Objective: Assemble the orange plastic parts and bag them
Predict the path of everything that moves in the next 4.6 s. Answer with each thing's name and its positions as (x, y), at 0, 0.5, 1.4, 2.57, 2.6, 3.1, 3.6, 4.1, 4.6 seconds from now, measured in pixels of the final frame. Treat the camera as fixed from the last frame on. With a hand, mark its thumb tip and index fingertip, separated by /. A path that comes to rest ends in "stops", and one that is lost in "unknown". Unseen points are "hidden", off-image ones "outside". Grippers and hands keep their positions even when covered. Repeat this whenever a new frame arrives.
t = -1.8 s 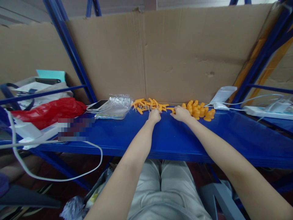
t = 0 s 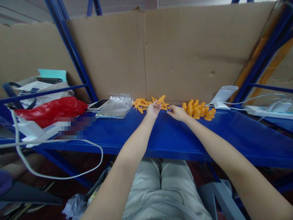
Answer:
orange T-handle with metal screw: (161, 100) (160, 104) (160, 106) (162, 110) stops
left hand: (158, 106)/(156, 99) (159, 106)/(160, 100) (158, 106)/(162, 106) (163, 112)/(163, 109) (163, 112)/(163, 109) (163, 112)/(159, 108) (163, 111)/(161, 108) stops
right hand: (167, 112)/(167, 106) (170, 111)/(167, 110) (172, 109)/(169, 111) (176, 106)/(174, 104) (176, 105)/(175, 103) (186, 107)/(187, 107) (181, 113)/(183, 111) (181, 111)/(178, 108) (181, 110)/(178, 108)

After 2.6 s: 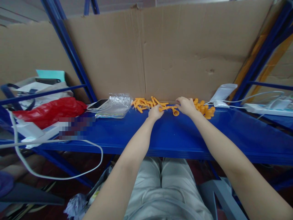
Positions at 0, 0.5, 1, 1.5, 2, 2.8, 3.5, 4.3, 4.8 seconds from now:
orange flared plastic sleeve: hidden hidden (185, 108) (179, 108) (180, 108) (174, 109) stops
right hand: (176, 104)/(175, 102) (186, 106)/(187, 106) (181, 112)/(183, 110) (180, 110)/(177, 107) (181, 109)/(178, 107) (175, 111)/(173, 104) (173, 101)/(176, 108) (173, 99)/(176, 111) (171, 103)/(174, 108)

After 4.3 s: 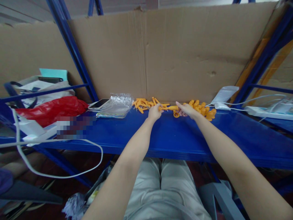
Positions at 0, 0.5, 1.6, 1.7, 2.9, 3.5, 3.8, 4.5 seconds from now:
orange flared plastic sleeve: (174, 108) (173, 108) (174, 107) (174, 107) (173, 109) (173, 109) (172, 108) (165, 114)
left hand: (162, 111)/(163, 108) (161, 111)/(161, 108) (163, 110)/(163, 107) (162, 110)/(163, 107) (162, 111)/(163, 108) (162, 111)/(163, 108) (161, 111)/(162, 108) (154, 112)/(159, 110)
right hand: (174, 100)/(177, 112) (172, 104)/(175, 109) (174, 99)/(175, 109) (173, 101)/(175, 109) (172, 107)/(176, 110) (174, 102)/(177, 111) (181, 103)/(182, 109) (175, 111)/(176, 114)

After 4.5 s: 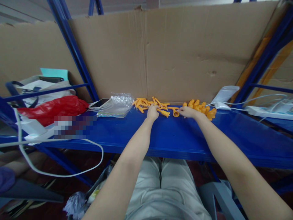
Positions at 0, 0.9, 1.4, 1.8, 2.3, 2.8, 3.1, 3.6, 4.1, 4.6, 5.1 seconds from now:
orange T-handle with metal screw: (158, 110) (173, 106) (174, 106) (172, 106) stops
orange flared plastic sleeve: (166, 114) (172, 113) stops
orange T-handle with metal screw: hidden hidden hidden hidden hidden hidden hidden (164, 107) (173, 100) (173, 98) (173, 96)
left hand: (154, 112)/(159, 110) (172, 105)/(173, 107) (170, 109)/(174, 107) (165, 108)/(169, 103) (163, 108)/(170, 105) (167, 108)/(168, 110) (163, 106)/(165, 106) (163, 105)/(165, 102) (168, 103)/(170, 101) (178, 104)/(181, 102) (167, 105)/(173, 100)
right hand: (176, 111)/(176, 114) (177, 111)/(176, 115) (177, 111)/(176, 115) (176, 113)/(174, 114) (174, 114)/(171, 114) (175, 114)/(171, 114) (175, 115)/(171, 115) (174, 114)/(171, 114) (176, 109)/(172, 100) (178, 106)/(174, 104) (174, 105)/(168, 104)

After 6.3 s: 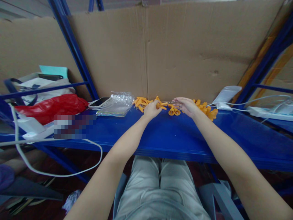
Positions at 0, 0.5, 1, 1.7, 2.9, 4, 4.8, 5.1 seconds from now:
orange flared plastic sleeve: hidden hidden (188, 108) (187, 108) (186, 117) (178, 108) stops
right hand: (175, 98)/(173, 100) (188, 108)/(187, 105) (186, 111)/(184, 105) (185, 109)/(186, 107) (179, 117)/(181, 114) (177, 111)/(172, 106) (178, 111)/(175, 107) (178, 111)/(175, 108)

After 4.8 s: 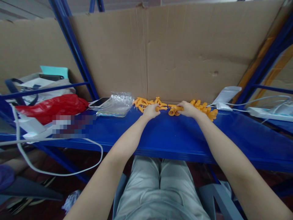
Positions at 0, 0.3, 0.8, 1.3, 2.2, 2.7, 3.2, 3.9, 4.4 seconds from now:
orange flared plastic sleeve: (179, 108) (178, 109) (174, 108) stops
right hand: (178, 111)/(175, 107) (178, 111)/(175, 108) (174, 111)/(171, 104) (174, 108)/(173, 104) (173, 107)/(175, 112) (174, 101)/(174, 110) (175, 104)/(174, 108) (173, 109)/(173, 108) (173, 103)/(176, 113)

